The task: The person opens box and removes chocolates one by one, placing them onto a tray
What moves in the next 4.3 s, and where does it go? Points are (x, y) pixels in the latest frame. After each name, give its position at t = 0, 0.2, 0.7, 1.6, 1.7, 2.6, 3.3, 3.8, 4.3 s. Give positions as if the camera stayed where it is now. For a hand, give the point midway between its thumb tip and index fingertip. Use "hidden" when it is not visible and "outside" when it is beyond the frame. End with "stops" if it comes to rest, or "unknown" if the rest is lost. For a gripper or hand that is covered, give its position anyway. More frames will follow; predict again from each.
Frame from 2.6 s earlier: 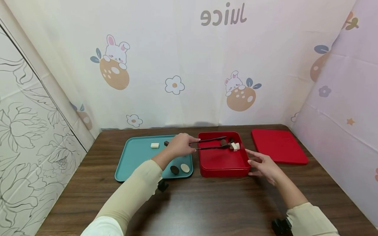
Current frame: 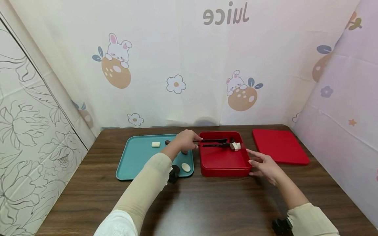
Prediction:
black tongs: (211, 143) (211, 143) (209, 145) (204, 147) (203, 147) (190, 145) (177, 145) (165, 145) (155, 148)
rounded brown chocolate: (226, 142) (227, 142) (228, 143) (223, 145) (222, 145) (210, 141) (198, 140) (187, 138) (177, 139)
left hand: (206, 144) (206, 144) (204, 146) (197, 148) (196, 149) (181, 149) (169, 150) (157, 151) (146, 154)

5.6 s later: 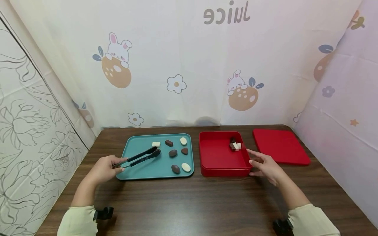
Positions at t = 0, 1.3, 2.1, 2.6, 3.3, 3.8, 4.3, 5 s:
black tongs: (139, 159) (150, 156) (171, 158) (185, 158) (198, 156) (209, 152) (217, 148) (219, 147)
left hand: (130, 165) (143, 162) (166, 164) (178, 163) (191, 160) (200, 155) (210, 151) (213, 147)

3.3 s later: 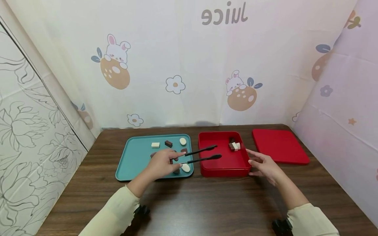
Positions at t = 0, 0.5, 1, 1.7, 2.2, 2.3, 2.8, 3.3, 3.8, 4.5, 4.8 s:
black tongs: (197, 156) (208, 152) (216, 148) (219, 147) (217, 144) stops
left hand: (190, 160) (199, 155) (210, 151) (212, 147) (212, 145) stops

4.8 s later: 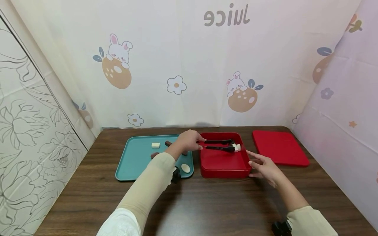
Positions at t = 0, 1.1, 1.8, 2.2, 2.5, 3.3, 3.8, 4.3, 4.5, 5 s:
black tongs: (215, 145) (210, 145) (205, 145) (199, 147) (188, 148) (166, 153) (151, 159) (141, 165) (139, 168) (136, 170)
square brown chocolate: (232, 146) (230, 144) (225, 144) (220, 145) (211, 144) (190, 149) (176, 154) (166, 161) (163, 165) (159, 167)
left hand: (210, 145) (204, 146) (196, 148) (190, 150) (181, 151) (158, 158) (142, 163) (133, 169) (131, 172) (127, 175)

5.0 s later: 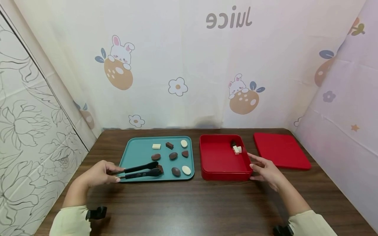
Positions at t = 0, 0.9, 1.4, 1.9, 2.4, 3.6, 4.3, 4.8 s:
black tongs: (137, 172) (131, 173) (131, 172) (137, 169) (149, 166) (185, 161) (203, 158) (212, 153)
left hand: (127, 176) (120, 179) (120, 178) (128, 175) (142, 172) (178, 166) (195, 161) (206, 155)

